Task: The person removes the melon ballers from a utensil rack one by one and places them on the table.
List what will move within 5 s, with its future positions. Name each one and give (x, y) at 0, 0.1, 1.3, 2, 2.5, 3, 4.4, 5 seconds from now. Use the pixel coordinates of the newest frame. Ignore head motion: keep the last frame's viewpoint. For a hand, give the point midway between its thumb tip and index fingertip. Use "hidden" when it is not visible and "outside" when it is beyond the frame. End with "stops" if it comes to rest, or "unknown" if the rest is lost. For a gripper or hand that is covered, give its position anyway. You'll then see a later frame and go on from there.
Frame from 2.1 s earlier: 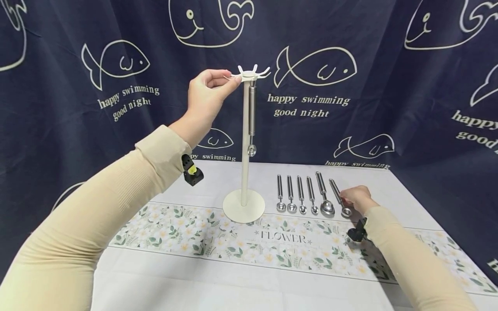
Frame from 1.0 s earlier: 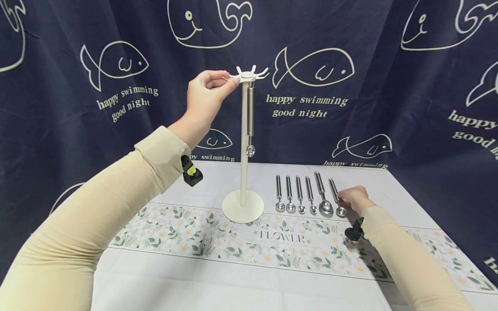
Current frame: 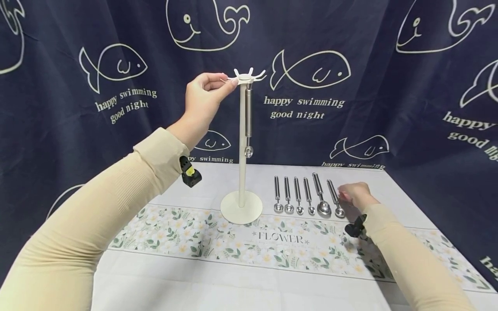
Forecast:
steel melon baller: (248, 121) (248, 121) (248, 121) (248, 121) (248, 121) (249, 122) (251, 123) (273, 128)
right hand: (346, 191) (344, 188) (312, 161) (280, 139) (260, 129) (256, 126) (258, 121) (279, 128)

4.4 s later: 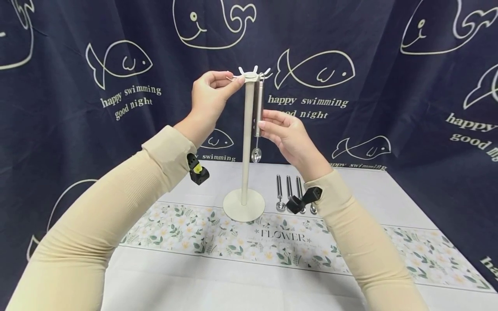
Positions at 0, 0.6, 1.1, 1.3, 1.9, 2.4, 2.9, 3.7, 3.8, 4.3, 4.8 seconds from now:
steel melon baller: (258, 121) (279, 126) (295, 130) (300, 135) (320, 146) (334, 156) (341, 163) (351, 174) (352, 175) (354, 184) (352, 193)
right hand: (265, 119) (285, 127) (300, 131) (306, 135) (326, 148) (340, 157) (348, 163) (356, 173) (358, 174) (359, 184) (359, 192)

